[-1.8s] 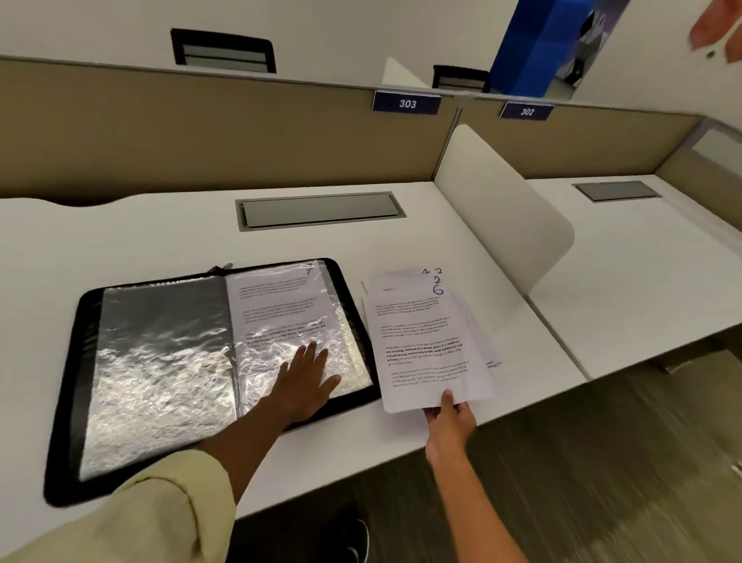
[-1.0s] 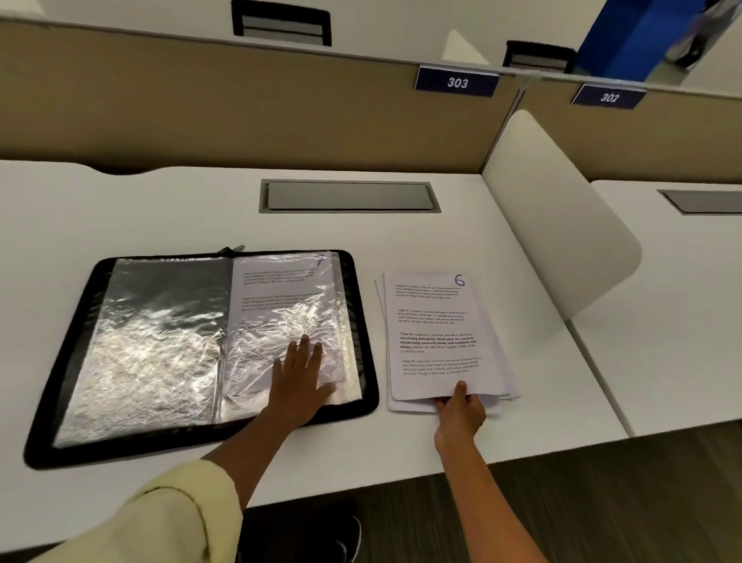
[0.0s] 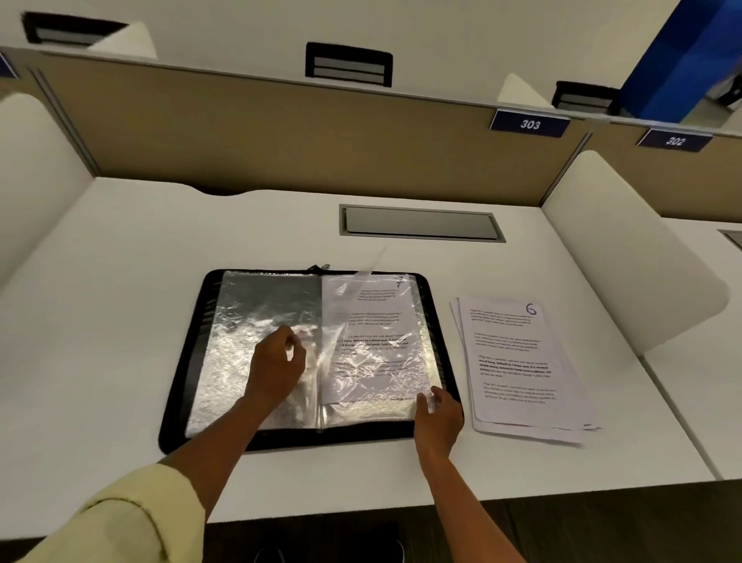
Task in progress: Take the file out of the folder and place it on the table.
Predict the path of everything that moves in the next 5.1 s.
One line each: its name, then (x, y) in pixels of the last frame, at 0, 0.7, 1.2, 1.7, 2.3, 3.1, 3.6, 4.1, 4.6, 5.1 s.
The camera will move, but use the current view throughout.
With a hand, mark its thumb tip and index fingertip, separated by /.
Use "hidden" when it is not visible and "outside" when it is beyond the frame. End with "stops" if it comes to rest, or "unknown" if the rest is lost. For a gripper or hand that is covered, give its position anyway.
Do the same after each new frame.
clear plastic sleeve: (330, 331) (259, 349) (258, 348) (253, 352) stops
left hand: (296, 348)/(297, 348) (225, 386)/(220, 388) (223, 360)/(212, 343) (219, 388)/(213, 405) (361, 415)/(345, 401) (361, 397)/(359, 399) (356, 384)/(350, 390) (361, 390)/(356, 395) (366, 396)/(362, 396) (323, 400)/(321, 370)
right hand: (421, 395)/(431, 389) (426, 401)/(431, 395) (433, 398)/(432, 396) (431, 396)/(431, 396) (432, 374)/(423, 382) (385, 380)/(399, 381) (396, 399)/(403, 405) (374, 412)/(391, 401) (384, 401)/(404, 392) (382, 400)/(384, 402)

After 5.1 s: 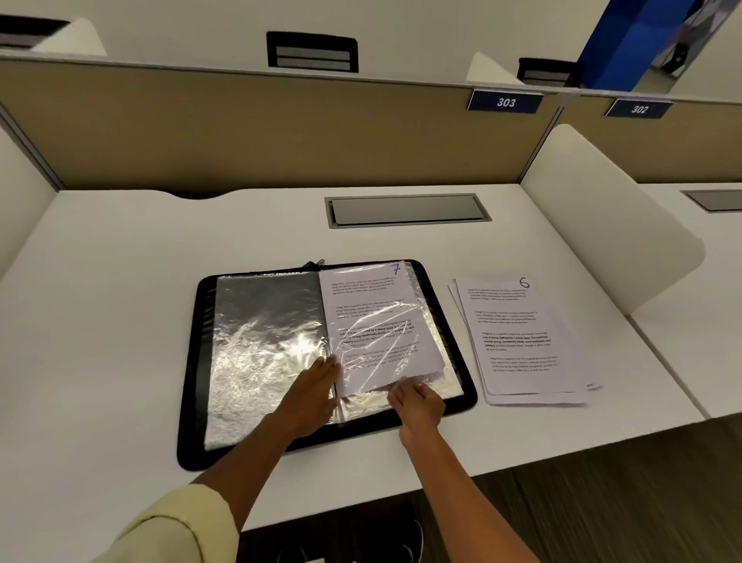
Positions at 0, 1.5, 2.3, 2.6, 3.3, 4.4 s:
printed sheet numbered 7: (378, 325) (393, 390) (426, 455) (455, 478) (526, 502) (526, 343)
left hand: (340, 395)/(332, 366) (343, 401)/(336, 363) (342, 402)/(335, 369) (350, 404)/(340, 373) (398, 384)/(389, 354) (449, 371)/(411, 325)
right hand: (397, 387)/(400, 388) (415, 458)/(418, 454) (481, 532)/(479, 527) (526, 556)/(518, 555) outside (555, 392)/(560, 388)

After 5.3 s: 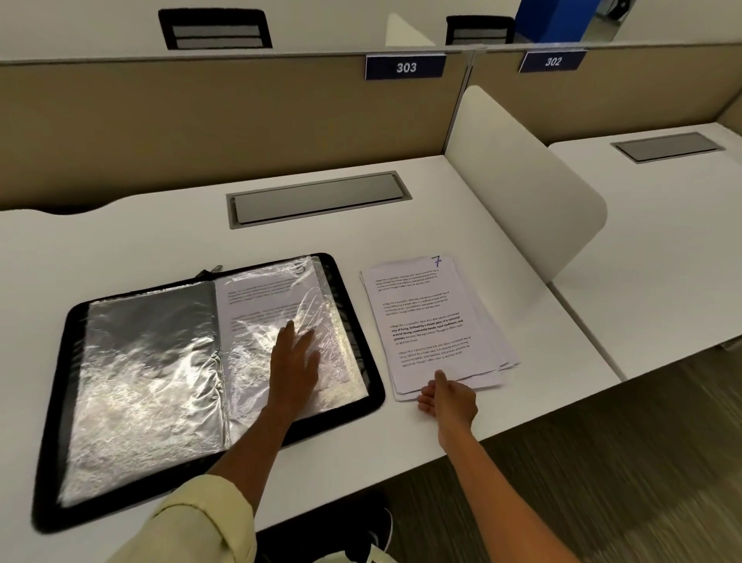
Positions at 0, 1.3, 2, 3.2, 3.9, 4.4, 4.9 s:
printed sheet numbered 7: (429, 323) (410, 326) stops
clear plastic sleeve: (288, 342) (151, 365) (159, 379) (136, 385) stops
clear plastic sleeve: hidden (287, 345) (287, 345) (274, 342) stops
left hand: (319, 346)/(310, 336) (85, 389)/(93, 391) (80, 431)/(68, 419) (280, 409)/(283, 407) (282, 399)/(263, 409) (280, 394)/(272, 401) (245, 393)/(252, 378)
right hand: (441, 374)/(429, 386) (347, 391)/(361, 379) (349, 388)/(359, 384) (340, 365)/(329, 382) (309, 403)/(300, 411) (279, 409)/(310, 394) (289, 391)/(288, 402)

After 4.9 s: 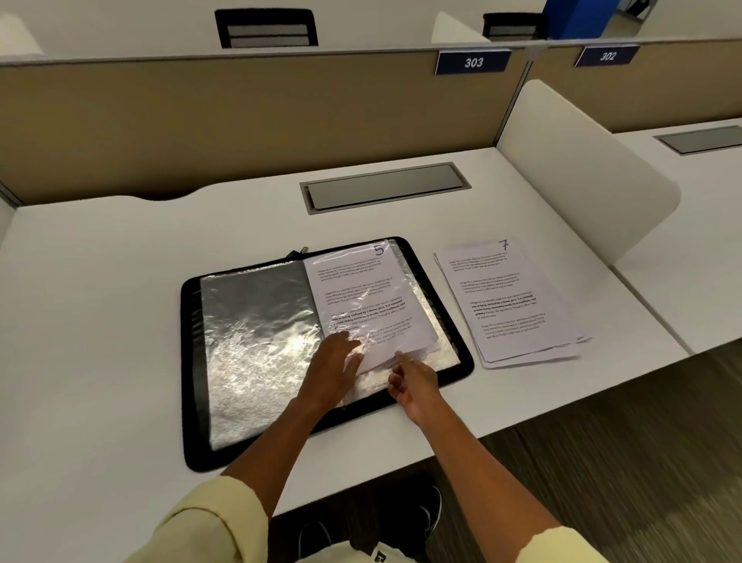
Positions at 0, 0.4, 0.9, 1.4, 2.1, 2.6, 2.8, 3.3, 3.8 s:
printed sheet numbered 5: (368, 303) (371, 308) (384, 346) (384, 352) (411, 404) (463, 447) (475, 456) (548, 466) (539, 369)
left hand: (358, 355)/(357, 345) (345, 370)/(341, 340) (349, 370)/(341, 340) (354, 378)/(345, 344) (370, 383)/(364, 352) (402, 383)/(394, 350) (398, 375)/(397, 348) (422, 369)/(423, 343) (433, 363)/(424, 342)
right hand: (394, 356)/(395, 365) (398, 368)/(395, 375) (417, 397)/(414, 410) (414, 400)/(413, 418) (459, 456)/(460, 446) (529, 500)/(523, 500) (550, 516)/(543, 513) (622, 547)/(618, 547) (591, 424)/(589, 423)

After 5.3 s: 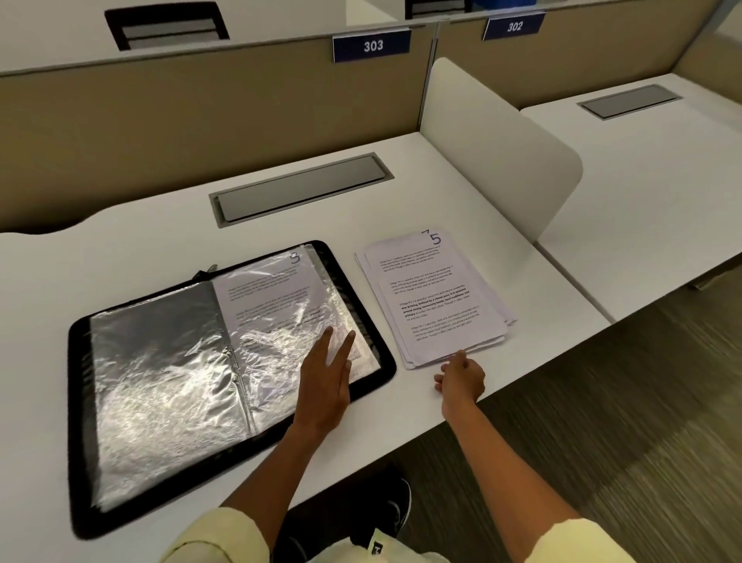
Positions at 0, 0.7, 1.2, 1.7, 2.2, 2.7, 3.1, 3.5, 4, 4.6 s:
clear plastic sleeve: (291, 331) (194, 368) (160, 382) (147, 390) stops
left hand: (346, 360)/(348, 332) (187, 402)/(198, 383) (129, 437)/(141, 443) (177, 406)/(162, 426) (261, 406)/(254, 375) (314, 406)/(308, 373) (312, 375)/(312, 375) (313, 377)/(297, 383) (308, 367)/(301, 371) (303, 368)/(310, 364)
right hand: (465, 355)/(447, 362) (356, 362)/(368, 351) (354, 369)/(372, 353) (371, 363)/(372, 356) (373, 359)/(373, 361) (367, 348)/(368, 350) (367, 335)/(356, 342) (367, 345)/(363, 356) (321, 366)/(319, 371) (331, 369)/(331, 358)

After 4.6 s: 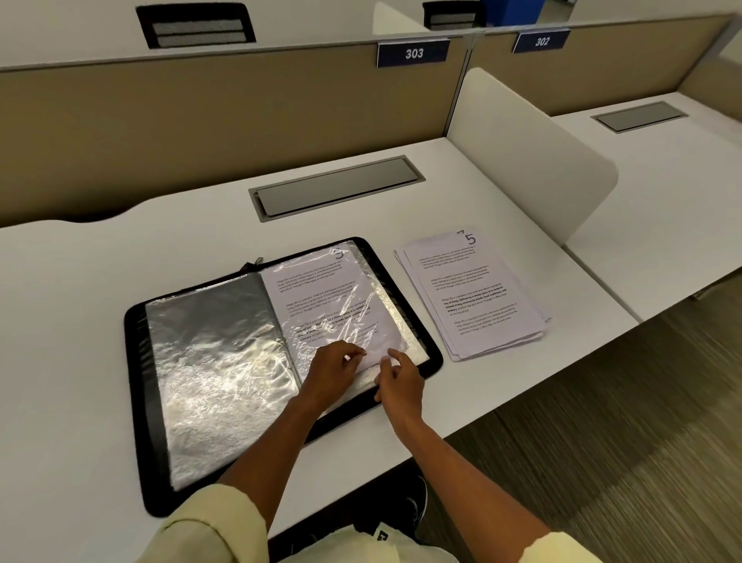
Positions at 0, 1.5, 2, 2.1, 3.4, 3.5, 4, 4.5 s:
printed sheet numbered 9: (330, 309) (330, 312) (344, 338) (346, 345) (366, 387) (365, 386) (395, 421) (439, 439)
left hand: (358, 357)/(363, 354) (326, 378)/(318, 352) (318, 381)/(313, 353) (318, 383)/(313, 354) (319, 399)/(313, 370) (321, 398)/(314, 369) (340, 395)/(335, 361) (371, 387)/(365, 352)
right hand: (386, 358)/(385, 348) (366, 367)/(368, 376) (383, 392)/(383, 394) (386, 398)/(385, 402) (420, 442)/(418, 446) (412, 439)/(414, 439) (438, 461)/(444, 451) (505, 487)/(497, 481)

